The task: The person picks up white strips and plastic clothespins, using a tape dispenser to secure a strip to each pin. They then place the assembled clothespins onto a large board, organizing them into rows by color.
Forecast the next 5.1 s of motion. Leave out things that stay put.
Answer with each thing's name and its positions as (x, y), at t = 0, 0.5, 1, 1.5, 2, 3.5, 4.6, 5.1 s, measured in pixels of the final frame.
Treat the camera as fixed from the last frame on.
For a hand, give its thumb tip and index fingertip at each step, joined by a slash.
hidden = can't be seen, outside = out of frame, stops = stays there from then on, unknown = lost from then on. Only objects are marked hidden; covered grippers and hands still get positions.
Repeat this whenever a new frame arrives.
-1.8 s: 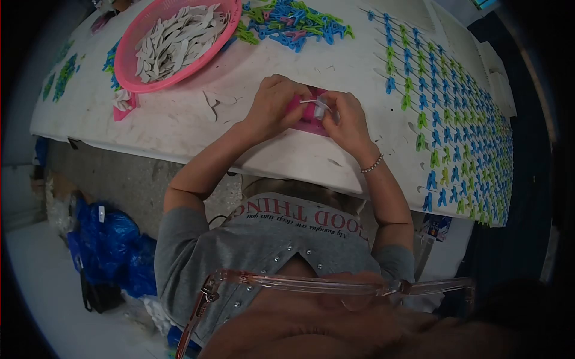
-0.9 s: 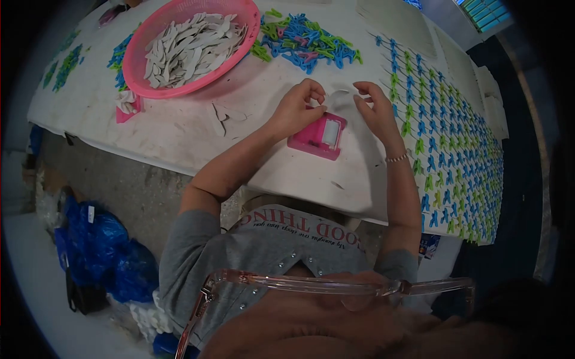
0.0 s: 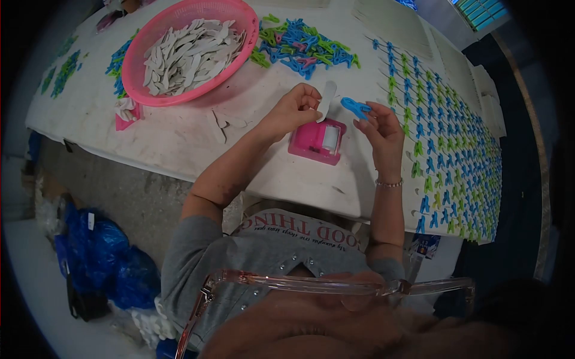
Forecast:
white strip: (326, 100) (334, 112) (386, 133) (401, 139) stops
blue clothespin: (356, 108) (344, 123) (391, 146) (404, 150) stops
white strip: hidden hidden hidden (232, 125) (242, 90) (334, 137) (323, 130) (353, 140)
left hand: (321, 116)/(318, 99) (325, 127)/(326, 109) (270, 121)/(273, 104) (232, 132)/(233, 118) (249, 95)/(249, 83) (313, 131)/(314, 127) (313, 131)/(317, 115) (333, 144)/(337, 132)
right hand: (362, 120)/(367, 104) (350, 137)/(357, 122) (396, 158)/(388, 156) (408, 158)/(401, 156) (387, 149)/(380, 149) (345, 146)/(344, 141) (337, 143)/(336, 126) (367, 146)/(366, 128)

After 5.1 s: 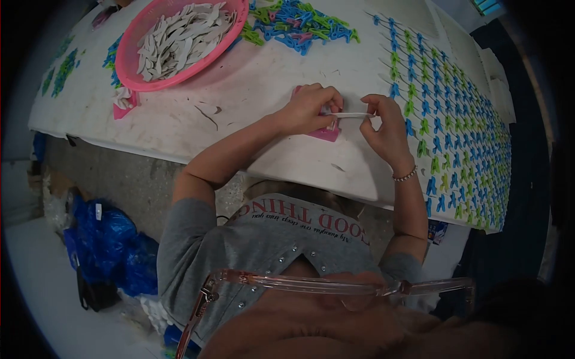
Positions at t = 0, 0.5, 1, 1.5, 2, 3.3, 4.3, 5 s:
white strip: (352, 115) (324, 75) (317, 66) (321, 77) (327, 82) (393, 102) (385, 103) (385, 103)
blue clothespin: hidden hidden (322, 43) (340, 90) (337, 88) (400, 111) (389, 113) (389, 113)
white strip: (207, 118) (207, 118) (207, 118) (207, 118) (207, 118) hidden (258, 105) (324, 101)
left hand: (331, 119)/(335, 106) (316, 92)/(311, 76) (310, 87)/(306, 68) (312, 95)/(312, 76) (316, 100)/(317, 81) (239, 109)/(237, 83) (257, 110)/(250, 105) (314, 97)/(323, 77)
right hand: (368, 120)/(366, 101) (315, 59)/(323, 63) (321, 51)/(331, 50) (352, 102)/(354, 92) (349, 98)/(348, 97) (391, 115)/(382, 116) (372, 120)/(367, 121) (335, 113)/(335, 106)

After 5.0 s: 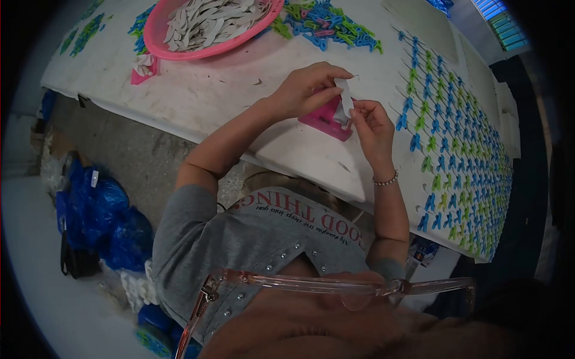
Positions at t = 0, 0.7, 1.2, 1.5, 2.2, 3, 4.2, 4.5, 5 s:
white strip: (345, 96) (352, 116) (368, 101) (348, 92) (362, 116) (349, 73) (353, 88) (392, 138) (419, 173)
green clothespin: hidden hidden hidden hidden hidden (356, 42) (361, 100) (394, 150) (422, 184)
left hand: (335, 92)/(347, 74) (328, 105)/(328, 101) (348, 113)/(346, 108) (343, 101)/(348, 86) (341, 113)/(347, 102) (336, 85)/(334, 68) (339, 105)/(345, 87) (339, 87)/(346, 69) (337, 81)/(342, 68)
right hand: (352, 112)/(353, 105) (362, 125)/(361, 119) (361, 108)/(369, 94) (347, 111)/(353, 94) (374, 126)/(377, 110) (350, 44)/(355, 42) (366, 114)/(371, 110) (399, 164)/(392, 163) (425, 193)/(418, 190)

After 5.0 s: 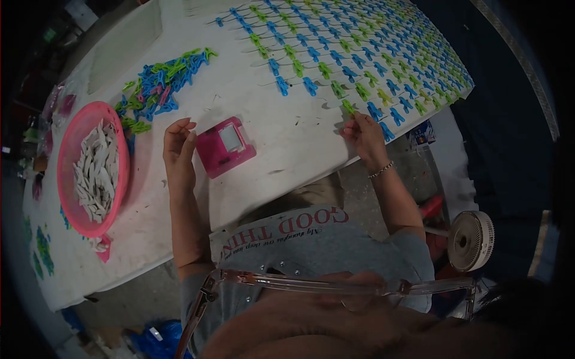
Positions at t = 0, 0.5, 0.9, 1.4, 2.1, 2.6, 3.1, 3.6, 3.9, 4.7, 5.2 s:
white strip: hidden hidden (160, 189) (161, 164) (208, 140) (209, 148) (237, 128) (214, 142) (222, 142) (191, 116) (177, 117)
left hand: (193, 133)/(187, 119) (184, 134)/(178, 122) (167, 193)/(155, 180) (172, 170)/(169, 166) (193, 149)/(189, 142) (196, 160)/(193, 155) (227, 145)/(224, 142) (208, 154)/(197, 143) (210, 157)/(203, 147) (197, 133)/(184, 126) (184, 133)/(172, 124)
right hand: (357, 112)/(351, 116) (358, 112)/(351, 116) (343, 122)/(336, 128) (263, 146)/(260, 138) (229, 141)/(224, 137) (232, 140)/(224, 138) (244, 121)/(233, 111) (228, 141)/(215, 126) (241, 137)/(229, 126) (215, 104)/(201, 92) (192, 91)/(195, 82)

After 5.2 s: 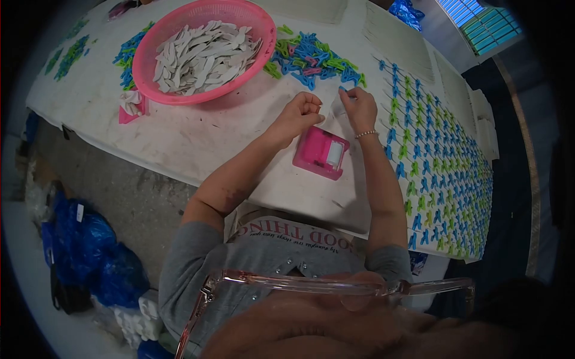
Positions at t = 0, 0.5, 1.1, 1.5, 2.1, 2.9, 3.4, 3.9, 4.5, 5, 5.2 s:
white strip: (329, 103) (337, 121) (338, 133) (386, 200) (400, 218) hidden hidden hidden (398, 219) stops
blue clothespin: (344, 91) (351, 138) (357, 141) (389, 213) (403, 227) hidden hidden hidden (401, 229) stops
bunch of white strips: hidden hidden hidden hidden hidden (183, 54) (192, 43) (183, 20) (268, 66) (256, 111) (256, 111)
left hand: (322, 118)/(319, 103) (328, 136)/(330, 120) (331, 134)/(336, 114) (324, 120)/(328, 106) (322, 119)/(325, 108) (185, 71)/(168, 38) (187, 58)/(185, 35) (182, 31)/(178, 12) (284, 76)/(291, 49) (235, 144)/(221, 123) (217, 142)/(208, 136)
right hand: (340, 95)/(346, 92) (360, 152)/(368, 148) (365, 156)/(367, 152) (394, 223)/(387, 222) (407, 236)/(399, 239) (329, 195)/(330, 198) (331, 192)/(333, 195) (334, 191)/(334, 195) (329, 195)/(331, 197) (326, 213)/(329, 212) (324, 213)/(328, 212)

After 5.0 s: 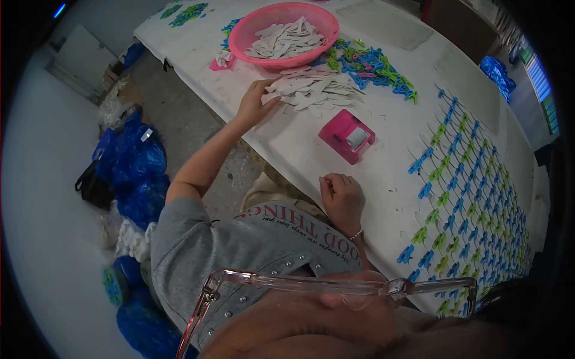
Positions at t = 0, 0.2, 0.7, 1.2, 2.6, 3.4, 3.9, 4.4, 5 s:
left hand: (278, 100)/(272, 80) (267, 97)/(263, 91) (258, 100)/(259, 93) (268, 116)/(270, 109) unknown
right hand: (325, 180)/(329, 181) (323, 179)/(327, 181) (335, 193)/(340, 191) (346, 187)/(349, 187) (348, 192)/(350, 191) (342, 182)/(347, 182) (353, 179)/(354, 189) (352, 170)/(351, 183) (352, 178)/(352, 190)

